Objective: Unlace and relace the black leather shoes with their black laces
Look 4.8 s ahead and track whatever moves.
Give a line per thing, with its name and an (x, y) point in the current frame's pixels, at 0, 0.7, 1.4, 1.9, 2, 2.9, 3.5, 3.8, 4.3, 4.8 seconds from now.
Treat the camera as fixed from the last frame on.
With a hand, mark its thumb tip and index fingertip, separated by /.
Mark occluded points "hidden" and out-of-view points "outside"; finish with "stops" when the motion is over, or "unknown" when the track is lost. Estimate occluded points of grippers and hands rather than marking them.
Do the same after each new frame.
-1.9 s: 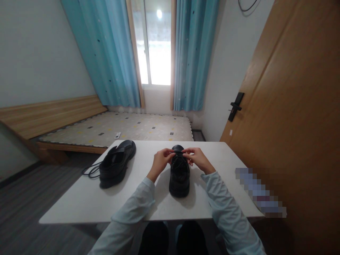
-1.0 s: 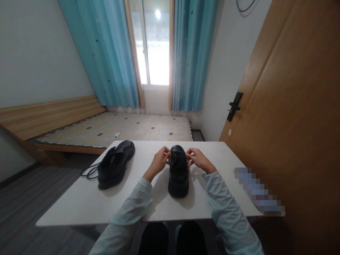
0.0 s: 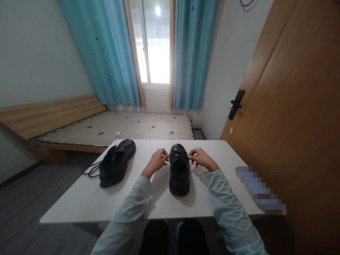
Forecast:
left hand: (168, 155)/(167, 157) (179, 157)/(178, 156) (174, 153)/(172, 155) (170, 156)/(168, 159) (170, 157)/(167, 160) (177, 154)/(177, 152) (176, 153)/(175, 156) (174, 155)/(172, 157) (170, 156)/(167, 158) (167, 158)/(165, 160)
right hand: (186, 158)/(189, 159) (179, 155)/(182, 156) (185, 154)/(187, 155) (189, 157)/(191, 159) (189, 158)/(191, 160) (183, 151)/(184, 153) (181, 153)/(185, 155) (184, 154)/(187, 155) (189, 157)/(190, 157) unknown

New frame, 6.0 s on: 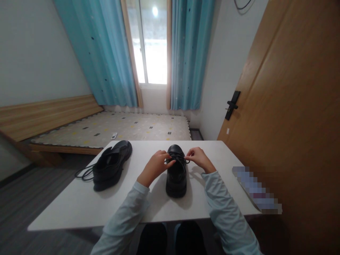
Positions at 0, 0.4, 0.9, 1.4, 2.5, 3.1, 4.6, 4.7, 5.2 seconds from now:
black leather shoe: (176, 172) (176, 172) (176, 172) (176, 172) (176, 172) (179, 179) (175, 167) (177, 170) (177, 174)
black shoelace: (178, 158) (182, 158) (183, 157) (183, 156) (182, 157) (181, 159) (179, 168) (177, 163) (173, 152)
left hand: (173, 161)/(171, 161) (177, 164)/(179, 160) (180, 166)/(178, 167) (178, 167)/(178, 167) (178, 167)/(177, 168) (187, 173)/(189, 174) (188, 181)/(193, 184) (185, 175)/(189, 176) (168, 139)/(167, 138)
right hand: (185, 158)/(186, 158) (184, 157)/(184, 158) (185, 155)/(185, 156) (185, 154)/(184, 154) (183, 168)/(179, 153) (175, 161)/(170, 152) (170, 165)/(170, 151) (171, 165)/(169, 152) (176, 161)/(174, 156)

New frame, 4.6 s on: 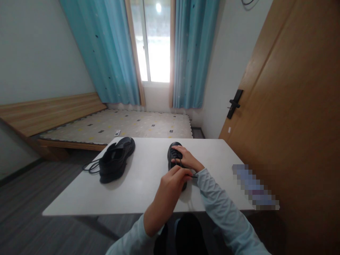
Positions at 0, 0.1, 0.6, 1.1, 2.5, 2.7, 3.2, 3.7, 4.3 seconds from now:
black shoelace: (180, 162) (177, 157) (174, 147) (175, 146) (177, 146) (178, 147) stops
left hand: (187, 174)/(192, 176) (185, 168)/(188, 170) (169, 135)/(168, 135) (171, 141)/(165, 138) (177, 145)/(174, 145) (178, 145)/(175, 147) (181, 154)/(179, 153) (179, 152)/(177, 152) (177, 150)/(177, 148)
right hand: (171, 161)/(171, 147) (172, 160)/(171, 148) (176, 156)/(175, 152) (181, 144)/(182, 146) (178, 147)/(178, 147) (179, 146)/(179, 146) (179, 147)/(182, 146) (178, 147)/(181, 146) (181, 145)/(183, 145)

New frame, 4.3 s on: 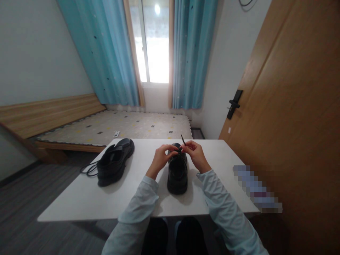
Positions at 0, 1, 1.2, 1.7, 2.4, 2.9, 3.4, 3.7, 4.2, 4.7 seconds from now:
black shoelace: (180, 150) (178, 150) (177, 150) (177, 153) (178, 156) stops
left hand: (177, 152)/(177, 150) (171, 144)/(171, 147) (169, 142)/(168, 146) (166, 141)/(166, 145) (166, 142)/(164, 147) (167, 142)/(164, 149) (171, 146)/(171, 149) (176, 153)/(175, 154) (174, 157)/(172, 157) (172, 158)/(172, 157)
right hand: (182, 147)/(183, 147) (187, 144)/(186, 146) (186, 143)/(185, 145) (189, 142)/(190, 146) (189, 144)/(191, 148) (189, 145)/(191, 149) (193, 142)/(188, 147) (185, 146)/(183, 156) (186, 162)/(186, 162) (180, 163)/(180, 162)

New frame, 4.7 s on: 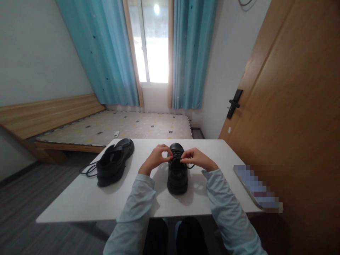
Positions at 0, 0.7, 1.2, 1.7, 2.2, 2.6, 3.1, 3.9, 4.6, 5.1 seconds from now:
left hand: (172, 158)/(172, 157) (173, 155)/(175, 156) (172, 154)/(176, 153) (176, 152)/(177, 152) (177, 154)/(176, 153) (178, 153)/(177, 153) (178, 155)/(177, 155) (174, 154)/(173, 156) (174, 155)/(172, 158) (172, 156)/(170, 159)
right hand: (180, 162)/(181, 162) (183, 153)/(180, 154) (183, 153)/(178, 152) (183, 154)/(177, 153) (180, 155)/(176, 151) (180, 154)/(175, 152) (180, 154)/(179, 154) (180, 155)/(182, 155) (183, 155)/(186, 156) (186, 158)/(188, 158)

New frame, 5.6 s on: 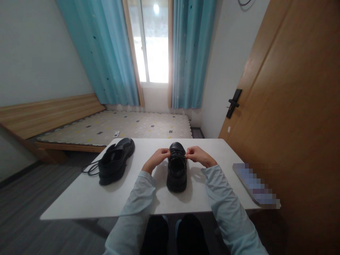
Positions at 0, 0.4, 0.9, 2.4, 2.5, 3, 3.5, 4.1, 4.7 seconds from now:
black leather shoe: (177, 168) (177, 168) (177, 168) (178, 159) (180, 157) (195, 148) (205, 144) stops
black shoelace: (177, 154) (178, 154) (178, 154) (207, 136) stops
left hand: (171, 155)/(169, 158) (171, 155)/(169, 158) (170, 149)/(170, 153) stops
right hand: (186, 158)/(188, 157) (185, 158)/(188, 158) (185, 156)/(187, 157) (172, 172)/(171, 165) (173, 170)/(173, 163) (192, 155)/(191, 150) (206, 147)/(205, 144) (209, 146)/(207, 142) (183, 152)/(182, 147)

